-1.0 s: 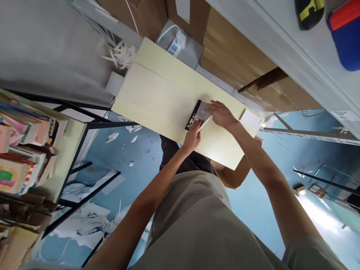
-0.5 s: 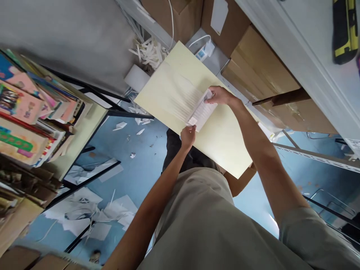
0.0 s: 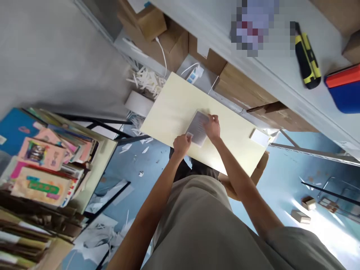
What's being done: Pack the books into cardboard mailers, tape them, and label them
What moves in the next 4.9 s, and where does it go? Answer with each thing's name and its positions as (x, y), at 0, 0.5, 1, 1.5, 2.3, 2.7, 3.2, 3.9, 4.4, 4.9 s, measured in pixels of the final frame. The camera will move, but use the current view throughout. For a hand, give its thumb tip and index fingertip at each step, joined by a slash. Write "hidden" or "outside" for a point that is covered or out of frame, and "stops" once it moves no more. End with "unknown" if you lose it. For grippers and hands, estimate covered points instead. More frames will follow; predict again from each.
yellow and black utility knife: (307, 57) (307, 57) (297, 57) (263, 100) (195, 123) (194, 121) (193, 120) (189, 126) (181, 148) (222, 143)
left hand: (191, 136)/(189, 138) (185, 129)/(191, 124) (298, 53)/(320, 45) (194, 111)/(200, 105) (186, 128)/(195, 116) (184, 127)/(193, 114) (183, 126)/(192, 113) (182, 124)/(193, 113) (183, 126)/(193, 113) (198, 134)/(208, 121)
right hand: (203, 123)/(207, 115) (202, 135)/(201, 129) (306, 59)/(307, 52) (257, 109)/(266, 95) (192, 126)/(197, 120) (191, 125)/(196, 119) (191, 124)/(196, 118) (188, 131)/(193, 124) (182, 152)/(181, 146) (216, 149)/(225, 138)

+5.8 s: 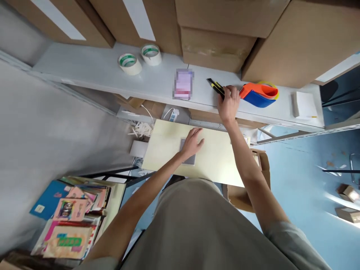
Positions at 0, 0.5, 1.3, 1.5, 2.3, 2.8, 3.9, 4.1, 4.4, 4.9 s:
dark book in translucent protective wrap: (188, 151) (189, 151) (211, 151) (223, 150) (225, 155) (221, 159) (157, 140) (160, 136) (160, 135) (163, 138)
left hand: (200, 139)/(202, 129) (184, 154)/(183, 149) (200, 150)/(198, 144) (212, 157)/(211, 153) (218, 158)/(212, 144) (209, 155)/(205, 151) (152, 141)/(154, 141) (154, 138)/(155, 137) (154, 139)/(155, 136) (128, 171)/(129, 165)
right hand: (220, 98)/(219, 93) (193, 154)/(195, 156) (218, 156)/(216, 155) (232, 157)/(226, 153) (234, 156)/(228, 158) (234, 158)/(225, 158) unknown

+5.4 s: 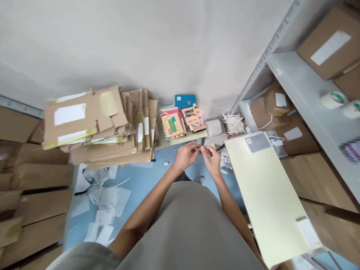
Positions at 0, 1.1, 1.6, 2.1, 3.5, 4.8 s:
brown cardboard mailer box with white labels: (84, 116) (38, 118) (30, 114) outside (246, 169) (302, 189)
left hand: (198, 149)/(202, 148) (28, 128)/(33, 127) (18, 127)/(19, 126) outside (231, 146)/(226, 141) (287, 168)/(283, 168)
right hand: (202, 148)/(200, 148) (100, 117)/(112, 112) (100, 109)/(115, 108) (77, 92)/(100, 92) (259, 201)/(261, 198) unknown

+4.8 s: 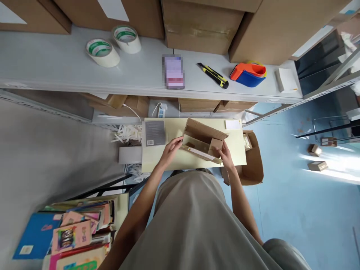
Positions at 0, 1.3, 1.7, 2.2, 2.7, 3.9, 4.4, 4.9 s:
orange and blue tape dispenser: (248, 74) (248, 74) (248, 74) (248, 74) (244, 74) (213, 147) (203, 146) (198, 148)
left hand: (182, 143)/(184, 138) (189, 149)/(191, 140) (190, 137)/(190, 130) (197, 132)/(196, 127) (241, 101)/(244, 96) (208, 140)/(206, 139) (192, 134)/(193, 139) (184, 137)/(187, 141)

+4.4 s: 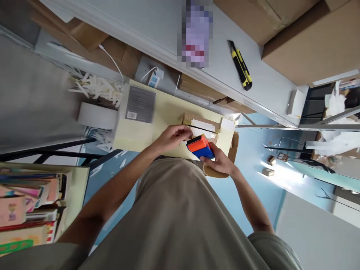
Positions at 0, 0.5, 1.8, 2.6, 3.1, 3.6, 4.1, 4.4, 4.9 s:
orange and blue tape dispenser: (200, 147) (194, 147) (206, 131) (213, 136) (250, 147) (227, 142) (229, 141) (262, 123) (267, 88)
left hand: (197, 133)/(193, 136) (186, 134)/(185, 136) (181, 121)/(180, 124) (188, 123)/(186, 124) (185, 123)/(183, 125) (186, 124)/(184, 125) (195, 124)/(189, 120) (265, 138)/(278, 127) (257, 121)/(270, 110)
right hand: (200, 157)/(202, 151) (193, 156)/(195, 146) (197, 131)/(214, 140) (205, 138)/(218, 143) (244, 147)/(248, 152) (226, 143)/(230, 143) (229, 143)/(230, 145) (264, 134)/(265, 127) (264, 94)/(273, 83)

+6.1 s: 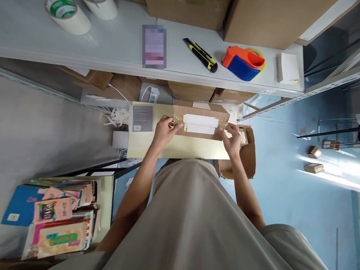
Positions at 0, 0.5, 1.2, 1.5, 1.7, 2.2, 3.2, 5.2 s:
brown cardboard mailer box with white labels: (200, 122) (191, 135) (197, 124) (197, 130) (197, 130) (197, 130) (200, 131) (202, 120)
small brown cardboard piece: hidden hidden hidden hidden (176, 130) (175, 130) (168, 123) (196, 100)
left hand: (182, 124)/(175, 127) (173, 145)/(175, 143) (172, 132)/(175, 132) (185, 144)/(179, 141) (176, 136)/(172, 131) (179, 126)/(177, 127) (166, 126)/(163, 130) (192, 102)/(190, 103)
right hand: (222, 127)/(220, 127) (211, 144)/(208, 145) (222, 136)/(218, 132) (215, 140)/(211, 142) (212, 140)/(212, 138) (217, 139)/(217, 141) (218, 141)/(218, 142) unknown

